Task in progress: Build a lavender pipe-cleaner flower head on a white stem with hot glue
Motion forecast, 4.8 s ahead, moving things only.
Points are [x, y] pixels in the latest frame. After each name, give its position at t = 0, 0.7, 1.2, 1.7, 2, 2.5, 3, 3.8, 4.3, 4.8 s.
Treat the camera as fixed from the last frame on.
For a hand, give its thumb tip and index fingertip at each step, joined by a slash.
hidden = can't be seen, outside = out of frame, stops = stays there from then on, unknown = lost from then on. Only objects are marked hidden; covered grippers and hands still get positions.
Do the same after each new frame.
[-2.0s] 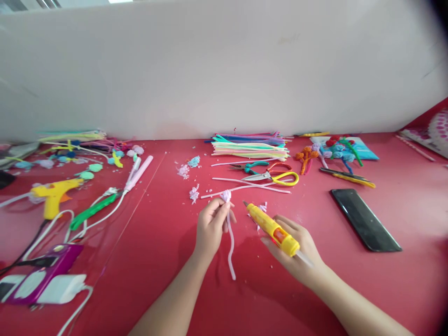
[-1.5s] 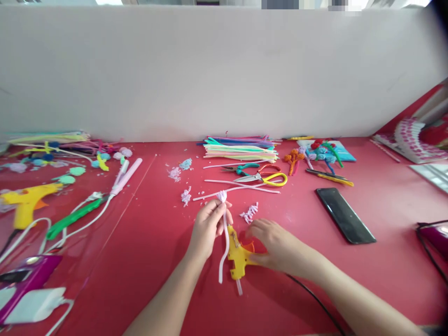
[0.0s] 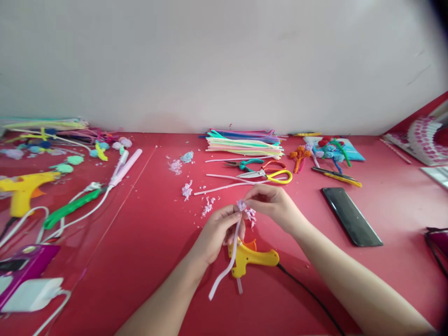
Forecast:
lavender pipe-cleaner flower on stem: [241, 207] [240, 208] [240, 208] [241, 207] [235, 212] [236, 211] [236, 212] [237, 211] [226, 202] [225, 196]
left hand: [241, 213]/[246, 220] [241, 213]/[245, 221] [241, 213]/[244, 221] [241, 213]/[242, 223] [232, 220]/[238, 227] [228, 220]/[236, 224] [228, 219]/[236, 222] [228, 219]/[236, 217] [224, 212]/[228, 216] [231, 204]/[233, 205]
right hand: [247, 202]/[246, 204] [248, 203]/[243, 207] [249, 205]/[245, 208] [251, 205]/[247, 207] [257, 213]/[254, 213] [246, 219]/[246, 225] [246, 218]/[246, 223] [245, 217]/[244, 222] [262, 197]/[268, 212] [255, 261]/[244, 247]

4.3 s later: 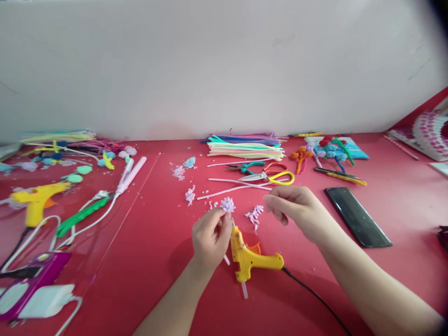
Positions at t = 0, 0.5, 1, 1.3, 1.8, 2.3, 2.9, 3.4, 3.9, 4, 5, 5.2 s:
yellow hot glue gun: [250, 260] [243, 259] [262, 232] [278, 234] [275, 233] [276, 232] [274, 231] [259, 230] [245, 256] stops
lavender pipe-cleaner flower on stem: [227, 206] [226, 200] [211, 194] [230, 201] [233, 201] [232, 201] [232, 201] [220, 194] [236, 206] [237, 206] [239, 209] [240, 210]
left hand: [226, 216]/[230, 220] [233, 207]/[235, 208] [216, 200]/[220, 205] [233, 208]/[235, 214] [235, 209]/[235, 217] [235, 209]/[236, 217] [235, 208]/[236, 216] [224, 201]/[228, 205] [238, 213]/[244, 216] [239, 213]/[245, 217] [243, 216]/[247, 223] [243, 217]/[247, 222]
right hand: [262, 200]/[269, 215] [260, 265]/[248, 251] [271, 242]/[265, 236] [265, 246]/[269, 249] [263, 241]/[263, 240] [262, 241]/[263, 242] [263, 239]/[262, 238] [260, 239]/[260, 239] [261, 218]/[259, 218] [264, 211]/[262, 212] [248, 206]/[245, 209] [247, 206]/[245, 210]

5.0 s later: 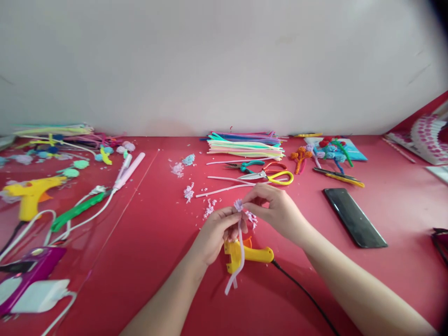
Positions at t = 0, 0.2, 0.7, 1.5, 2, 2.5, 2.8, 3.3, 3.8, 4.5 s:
lavender pipe-cleaner flower on stem: [239, 207] [239, 208] [239, 208] [240, 209] [235, 212] [235, 209] [237, 210] [229, 208] [234, 212] [237, 214]
left hand: [242, 215]/[246, 221] [242, 216]/[246, 221] [242, 216]/[244, 224] [243, 217]/[243, 226] [230, 219]/[235, 224] [234, 218]/[238, 228] [234, 218]/[237, 230] [228, 220]/[233, 222] [228, 221]/[235, 222] [230, 222]/[238, 228]
right hand: [247, 204]/[245, 207] [247, 204]/[245, 208] [247, 205]/[249, 211] [249, 206]/[246, 210] [249, 210]/[249, 216] [249, 215]/[244, 216] [249, 215]/[246, 219] [285, 174]/[287, 184] [247, 211]/[245, 218] [247, 214]/[247, 220]

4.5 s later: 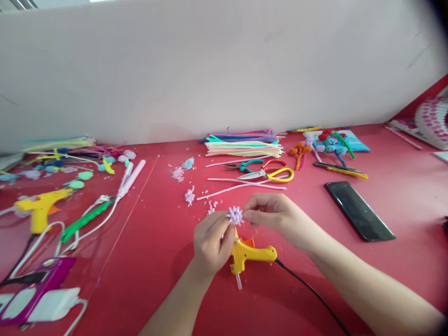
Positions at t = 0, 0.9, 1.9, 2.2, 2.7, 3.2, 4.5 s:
lavender pipe-cleaner flower on stem: [235, 216] [233, 219] [238, 214] [238, 215] [238, 214] [238, 215] [223, 199]
left hand: [229, 223]/[237, 229] [230, 226]/[237, 228] [239, 219]/[243, 232] [240, 221]/[238, 235] [239, 220]/[239, 234] [240, 220]/[239, 234] [226, 205]/[229, 208]
right hand: [244, 215]/[245, 221] [250, 221]/[244, 222] [249, 211]/[247, 216] [249, 213]/[248, 218] [248, 212]/[247, 218] [249, 212]/[247, 219] [256, 258]/[248, 245]

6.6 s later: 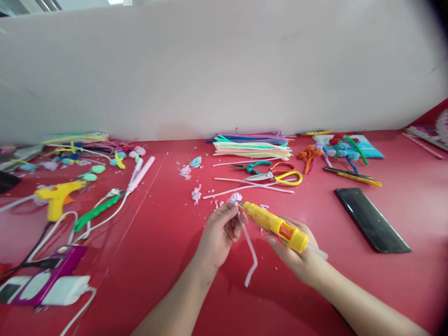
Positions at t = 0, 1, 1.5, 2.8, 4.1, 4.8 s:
yellow hot glue gun: [277, 227] [264, 224] [245, 256] stops
lavender pipe-cleaner flower on stem: [235, 201] [226, 196] [231, 200] [238, 204] stops
left hand: [239, 206]/[239, 212] [228, 203]/[230, 207] [234, 205]/[237, 213] [241, 209]/[244, 216] [246, 212]/[247, 220] [243, 212]/[247, 220]
right hand: [267, 235]/[266, 237] [262, 235]/[265, 235] [260, 223]/[257, 220] [257, 212]/[252, 206] [256, 218]/[253, 209] [255, 209]/[255, 214]

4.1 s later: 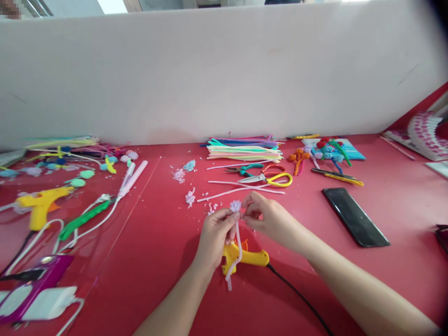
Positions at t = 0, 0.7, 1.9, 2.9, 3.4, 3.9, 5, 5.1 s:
lavender pipe-cleaner flower on stem: [235, 208] [233, 207] [237, 212] [236, 218] [237, 218] [236, 217] [243, 223] [245, 224]
left hand: [239, 213]/[240, 221] [236, 213]/[240, 221] [240, 217]/[243, 226] [229, 224]/[237, 229] [228, 224]/[236, 224] [228, 223]/[236, 224] [231, 227]/[241, 225] [233, 228]/[244, 226]
right hand: [248, 219]/[246, 210] [247, 210]/[247, 215] [248, 212]/[247, 215] [244, 215]/[248, 225] [244, 217]/[247, 224] [248, 211]/[250, 218] [258, 199]/[257, 203] [252, 206]/[255, 214]

